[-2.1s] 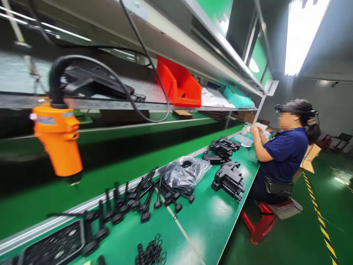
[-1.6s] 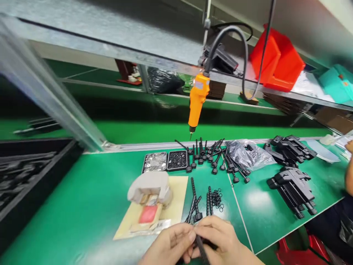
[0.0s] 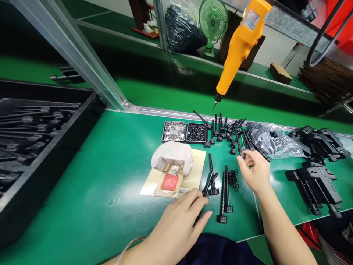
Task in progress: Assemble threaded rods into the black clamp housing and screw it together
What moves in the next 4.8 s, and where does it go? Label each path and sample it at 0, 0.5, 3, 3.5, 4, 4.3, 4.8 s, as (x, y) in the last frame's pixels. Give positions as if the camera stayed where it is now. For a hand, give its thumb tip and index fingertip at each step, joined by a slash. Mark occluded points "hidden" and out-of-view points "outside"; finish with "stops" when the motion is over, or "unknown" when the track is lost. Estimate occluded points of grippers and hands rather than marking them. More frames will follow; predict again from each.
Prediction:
black threaded rod with knob: (207, 186) (205, 197) (260, 238) (249, 235) (240, 249) (247, 234) (212, 242)
left hand: (207, 208)/(209, 206) (194, 232)/(202, 211) unknown
right hand: (239, 156)/(239, 154) (241, 173)/(238, 176) (271, 260)/(269, 223) (275, 235)/(268, 215) outside/(232, 239) (207, 241)/(208, 229) (218, 224)/(208, 220)

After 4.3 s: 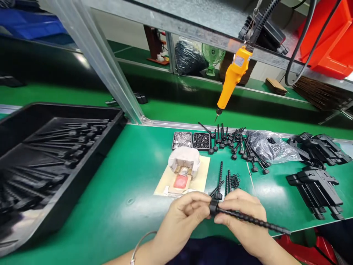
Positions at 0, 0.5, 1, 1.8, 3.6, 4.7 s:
black threaded rod with knob: (245, 219) (217, 227) (217, 233) (230, 162) hidden hidden
black threaded rod with knob: (216, 190) (216, 190) (216, 190) (213, 192) (232, 214) (232, 222)
left hand: (209, 210)/(212, 209) (210, 206)/(215, 201) (208, 217)/(220, 212) (213, 206)/(211, 205) unknown
right hand: (212, 222)/(213, 213) (222, 213)/(213, 207) (212, 222)/(216, 215) (232, 175)/(231, 175) (251, 197)/(249, 189) (259, 229)/(260, 208)

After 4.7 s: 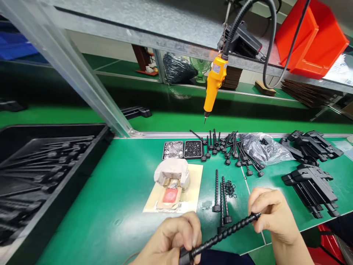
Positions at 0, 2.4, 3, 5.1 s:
black threaded rod with knob: (220, 237) (214, 238) (231, 154) hidden
black threaded rod with knob: (217, 191) (217, 191) (217, 191) (244, 234)
left hand: (183, 259)/(189, 251) (204, 239)/(219, 227) (212, 224)/(220, 207) unknown
right hand: (249, 241)/(249, 217) (219, 236)/(213, 224) (226, 170)/(228, 170) (261, 229)/(253, 213)

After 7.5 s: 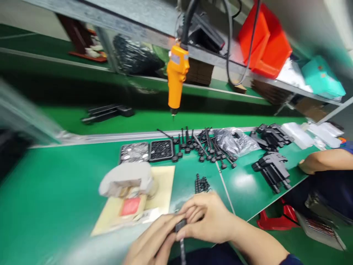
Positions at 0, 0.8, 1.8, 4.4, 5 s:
black threaded rod with knob: (182, 244) (199, 163) hidden hidden hidden
black threaded rod with knob: (196, 188) (196, 188) (190, 205) outside (197, 254)
left hand: (171, 232)/(185, 217) (183, 218)/(183, 231) (179, 237)/(189, 228) (225, 264)/(217, 242) (183, 229)/(193, 216)
right hand: (165, 255)/(176, 220) (195, 181)/(197, 176) (219, 169)/(221, 171) outside (182, 242)/(187, 218)

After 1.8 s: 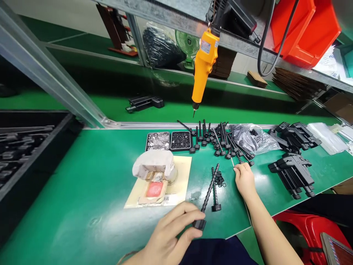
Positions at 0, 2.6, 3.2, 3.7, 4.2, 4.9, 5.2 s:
black threaded rod with knob: (208, 197) outside (216, 252) (200, 230) (198, 227) hidden hidden
black threaded rod with knob: (215, 191) (215, 191) (215, 191) (215, 191) (215, 191) (210, 189) (207, 188)
left hand: (197, 225)/(206, 219) (241, 262)/(232, 238) (200, 218)/(210, 208) (194, 221)/(206, 208) (201, 213)/(205, 220) (209, 209)/(216, 206) (197, 210)/(207, 203)
right hand: (233, 165)/(234, 167) outside (199, 231)/(204, 209) (204, 219)/(199, 209) (211, 205)/(203, 201) (230, 171)/(230, 176) (226, 186)/(223, 187)

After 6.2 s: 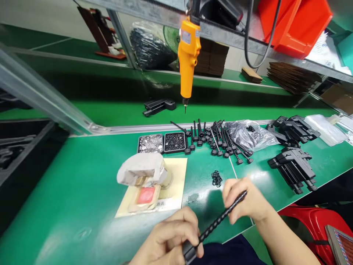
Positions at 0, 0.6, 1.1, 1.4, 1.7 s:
black threaded rod with knob: (216, 223) (231, 213) (210, 244) (205, 254) (210, 258)
left hand: (184, 262)/(197, 259) (188, 222)/(193, 218) (190, 218)/(194, 205) (189, 226)/(198, 209) (190, 232)/(202, 214)
right hand: (229, 238)/(225, 208) (193, 236)/(196, 223) (211, 217)/(195, 216) (184, 246)/(196, 215) (198, 229)/(200, 225)

